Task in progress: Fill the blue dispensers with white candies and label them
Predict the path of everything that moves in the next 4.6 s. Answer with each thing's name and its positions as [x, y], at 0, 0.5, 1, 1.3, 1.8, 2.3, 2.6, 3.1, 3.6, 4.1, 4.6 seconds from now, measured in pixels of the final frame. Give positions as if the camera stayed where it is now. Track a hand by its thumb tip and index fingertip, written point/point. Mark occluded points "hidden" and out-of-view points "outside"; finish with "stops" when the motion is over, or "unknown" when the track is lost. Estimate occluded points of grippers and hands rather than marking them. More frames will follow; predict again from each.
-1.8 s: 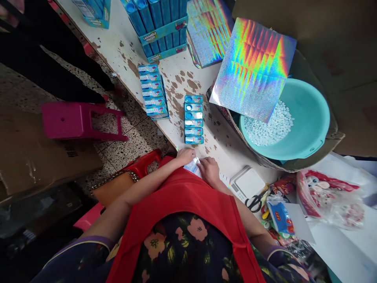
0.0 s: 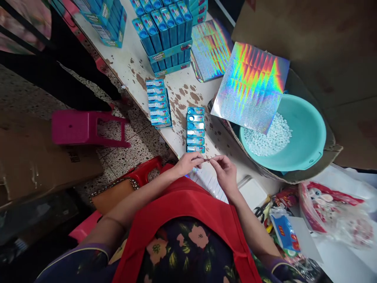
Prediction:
holographic sheet of white labels: [209, 181] [209, 181] [209, 181] [209, 181] [203, 177] [201, 178] [203, 179] [204, 180] [204, 180] [204, 180] [199, 178]
small white label: [207, 160] [192, 124] stops
small white label: hidden hidden hidden hidden hidden hidden [195, 168] [202, 163] [192, 118] [194, 119] [195, 118]
left hand: [204, 161]/[204, 162] [184, 124]/[187, 121] [185, 133]/[186, 121] [187, 140]/[188, 125] [190, 161]/[190, 158] [193, 163]/[193, 164] [193, 162]/[193, 164] [201, 165]/[202, 165] [184, 119]/[187, 116] [186, 123]/[187, 118] [191, 164]/[192, 167]
right hand: [211, 159]/[211, 160] [199, 124]/[198, 125] [197, 124]/[204, 123] [198, 123]/[203, 124] [206, 153]/[206, 153] [196, 173]/[194, 172] [198, 169]/[198, 171] [206, 162]/[209, 164] [198, 118]/[199, 120] [200, 116]/[203, 115] [199, 161]/[200, 158]

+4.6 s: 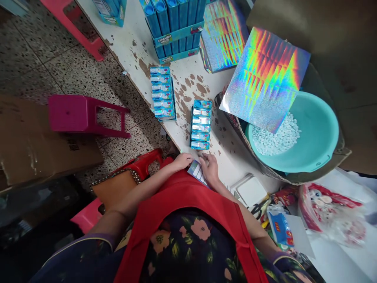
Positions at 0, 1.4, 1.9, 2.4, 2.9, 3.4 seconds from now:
small white label: hidden hidden [197, 162] [200, 157] [202, 141] [195, 130]
left hand: [194, 160]/[194, 163] [193, 161]/[192, 164] [197, 160]/[195, 163] [191, 151]/[195, 150] [193, 142]/[191, 148] [190, 130]/[186, 138]
right hand: [202, 157]/[203, 154] [195, 168]/[193, 164] [199, 163]/[198, 164] [210, 156]/[212, 155] [215, 140]/[215, 137] [202, 127]/[200, 132]

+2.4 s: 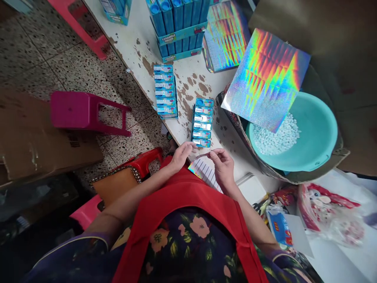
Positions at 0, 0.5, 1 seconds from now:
small white label: [201, 154] [204, 138] [197, 127]
left hand: [193, 148]/[197, 147] [195, 139]/[193, 146] [193, 128]/[188, 135]
right hand: [212, 153]/[213, 153] [217, 138]/[217, 135] [204, 125]/[202, 130]

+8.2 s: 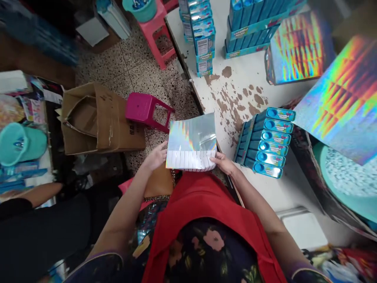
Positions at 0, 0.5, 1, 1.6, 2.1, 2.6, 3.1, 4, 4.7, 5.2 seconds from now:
holographic sheet of white labels: [191, 144] [194, 156] [194, 156] [191, 160] [183, 157] [180, 149] [214, 167] [239, 193] [243, 189] [249, 193]
left hand: [164, 147]/[170, 143] [179, 147]/[177, 147] [174, 162]/[176, 153] [170, 151]/[172, 153] [169, 148]/[170, 152] [174, 155]/[173, 159] [202, 162]/[206, 160] [230, 172]/[226, 172] [228, 164]/[224, 165] [261, 199]/[262, 198]
right hand: [210, 159]/[208, 156] [216, 151]/[218, 149] [220, 156]/[225, 150] [217, 160]/[217, 161] [196, 157]/[196, 159] [194, 165]/[196, 152] [227, 181]/[226, 179] [266, 215]/[262, 215] [268, 205]/[264, 207] [271, 205]/[263, 208]

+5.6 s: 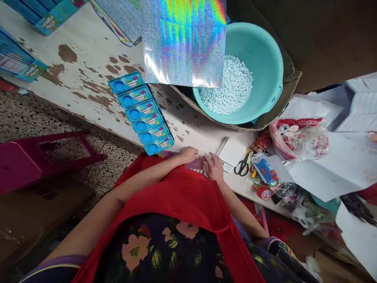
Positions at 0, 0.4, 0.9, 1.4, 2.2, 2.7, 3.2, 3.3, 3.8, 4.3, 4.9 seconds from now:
holographic sheet of white labels: [190, 163] [188, 163] [189, 162] [189, 162] [131, 165] [153, 175] [181, 170] [183, 168] [191, 162] [190, 163] [187, 164]
left hand: [197, 155]/[196, 157] [197, 155]/[197, 156] [197, 155]/[197, 156] [198, 156]/[197, 157] [131, 175]/[133, 171] [135, 178]/[138, 177] [168, 161]/[169, 162] [169, 160]/[170, 160] [176, 156]/[177, 155] [194, 156]/[193, 158] [193, 158]/[192, 158]
right hand: [205, 162]/[205, 154] [204, 165]/[204, 155] [205, 167]/[203, 159] [206, 164]/[208, 156] [142, 197]/[141, 189] [165, 170]/[167, 169] [201, 166]/[200, 165] [202, 165]/[201, 163] [205, 157]/[204, 156] [206, 162]/[204, 156] [207, 168]/[211, 158]

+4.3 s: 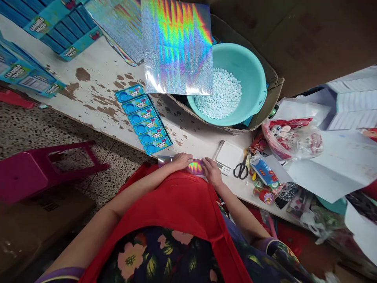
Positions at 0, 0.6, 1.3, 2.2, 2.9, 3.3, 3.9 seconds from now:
holographic sheet of white labels: [188, 167] [186, 167] [215, 202] [184, 170] [190, 166] [187, 166] [187, 166]
left hand: [192, 160]/[191, 162] [191, 161]/[190, 162] [212, 183]/[218, 176] [163, 164]/[168, 161] [199, 157]/[197, 161] [199, 156]/[197, 160] [199, 154]/[197, 157]
right hand: [205, 165]/[202, 160] [204, 170]/[208, 160] [220, 182]/[218, 175] [201, 161]/[201, 163] [207, 160]/[207, 157] [203, 168]/[201, 160] [209, 170]/[209, 171]

